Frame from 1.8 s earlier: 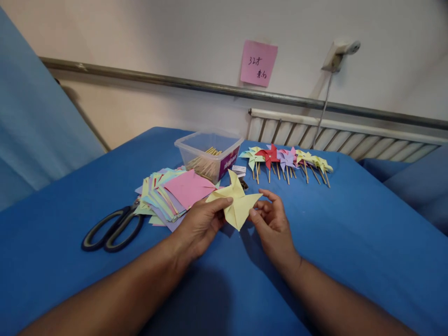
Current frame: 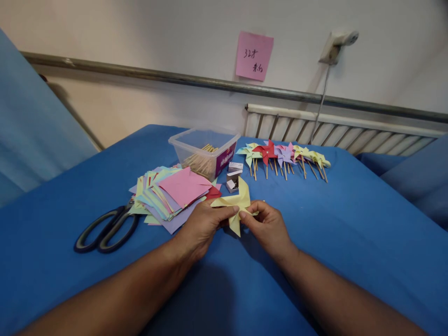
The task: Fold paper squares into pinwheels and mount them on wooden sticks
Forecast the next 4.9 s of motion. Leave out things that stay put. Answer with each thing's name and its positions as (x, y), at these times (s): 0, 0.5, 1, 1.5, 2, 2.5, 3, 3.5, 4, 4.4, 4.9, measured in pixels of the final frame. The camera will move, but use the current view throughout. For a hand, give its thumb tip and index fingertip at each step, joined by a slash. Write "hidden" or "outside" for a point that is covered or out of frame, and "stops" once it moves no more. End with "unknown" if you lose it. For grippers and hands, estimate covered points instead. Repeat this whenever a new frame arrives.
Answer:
yellow paper pinwheel: (239, 206) (239, 207) (242, 209) (238, 220) (236, 223) (214, 183) (217, 184) stops
left hand: (241, 209)/(243, 205) (240, 209)/(243, 201) (244, 214)/(244, 209) (243, 221)/(233, 226) (236, 225)/(227, 228) (215, 184)/(214, 186) (219, 188)/(218, 190) stops
right hand: (239, 213)/(247, 219) (245, 209)/(250, 197) (244, 210)/(249, 201) (236, 222)/(241, 211) (236, 224)/(239, 212) (240, 187)/(237, 185) (240, 186)/(240, 189) (240, 186)/(239, 189) (241, 194)/(237, 192) (238, 190)/(234, 187) (237, 192)/(236, 192)

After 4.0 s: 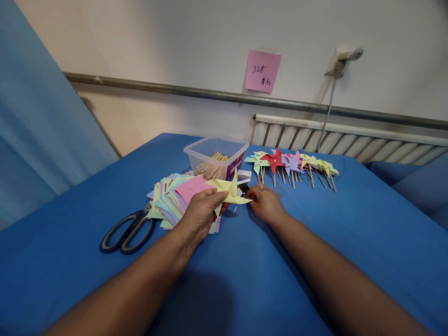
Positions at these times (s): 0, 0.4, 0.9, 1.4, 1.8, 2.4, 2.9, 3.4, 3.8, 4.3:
small open box of pins: (243, 189) (244, 188) (245, 187) (245, 188) (244, 188) (245, 187) (244, 187) (245, 188) (245, 189) (252, 181)
right hand: (251, 200)/(247, 198) (248, 196)/(243, 194) (247, 198)/(246, 198) (244, 199)/(244, 197) (245, 197)/(246, 197) (244, 199)/(245, 200) (245, 196)/(246, 198) (247, 198)/(247, 199) (248, 197)/(247, 196) (257, 213)/(254, 213)

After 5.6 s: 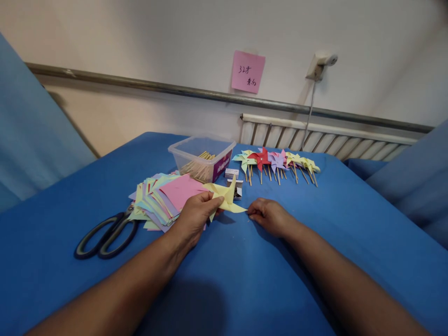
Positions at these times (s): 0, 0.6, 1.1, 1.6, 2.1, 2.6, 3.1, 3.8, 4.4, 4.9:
yellow paper pinwheel: (226, 198) (228, 199) (237, 194) (241, 185) (243, 187) (243, 189) (244, 190) (243, 191) (250, 195) (248, 195)
left hand: (226, 198)/(220, 206) (228, 199)/(223, 207) (238, 196)/(233, 203) (243, 187)/(238, 195) (244, 188)/(237, 197) (244, 190)/(239, 197) (245, 191)/(239, 198) (242, 191)/(238, 199) (252, 198)/(247, 206) (254, 198)/(248, 203)
right hand: (253, 217)/(248, 217) (252, 214)/(250, 217) (256, 209)/(250, 210) (252, 209)/(249, 212) (251, 210)/(249, 212) (254, 210)/(253, 212) (256, 211)/(255, 212) (264, 209)/(261, 212) (255, 201)/(253, 203) (257, 202)/(255, 202)

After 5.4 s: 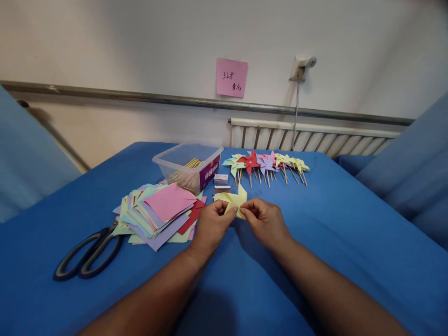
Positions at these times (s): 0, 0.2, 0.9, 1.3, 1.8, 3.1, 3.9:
right hand: (243, 209)/(241, 210) (244, 209)/(242, 210) (244, 209)/(241, 210) (243, 209)/(241, 210) (244, 210)/(240, 211) (240, 208)/(245, 207) (239, 208)/(241, 201)

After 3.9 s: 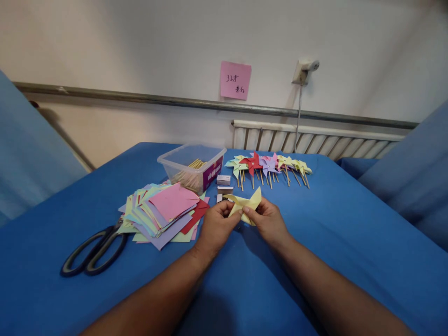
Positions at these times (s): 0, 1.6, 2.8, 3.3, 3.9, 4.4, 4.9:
yellow paper pinwheel: (246, 205) (227, 203) hidden (254, 228) (233, 204) (236, 205) (241, 210)
wooden stick: hidden hidden hidden hidden (244, 250) (249, 249) (254, 243)
left hand: (246, 210)/(241, 213) (233, 203)/(235, 203) unknown
right hand: (243, 208)/(244, 202) (244, 221)/(230, 210) unknown

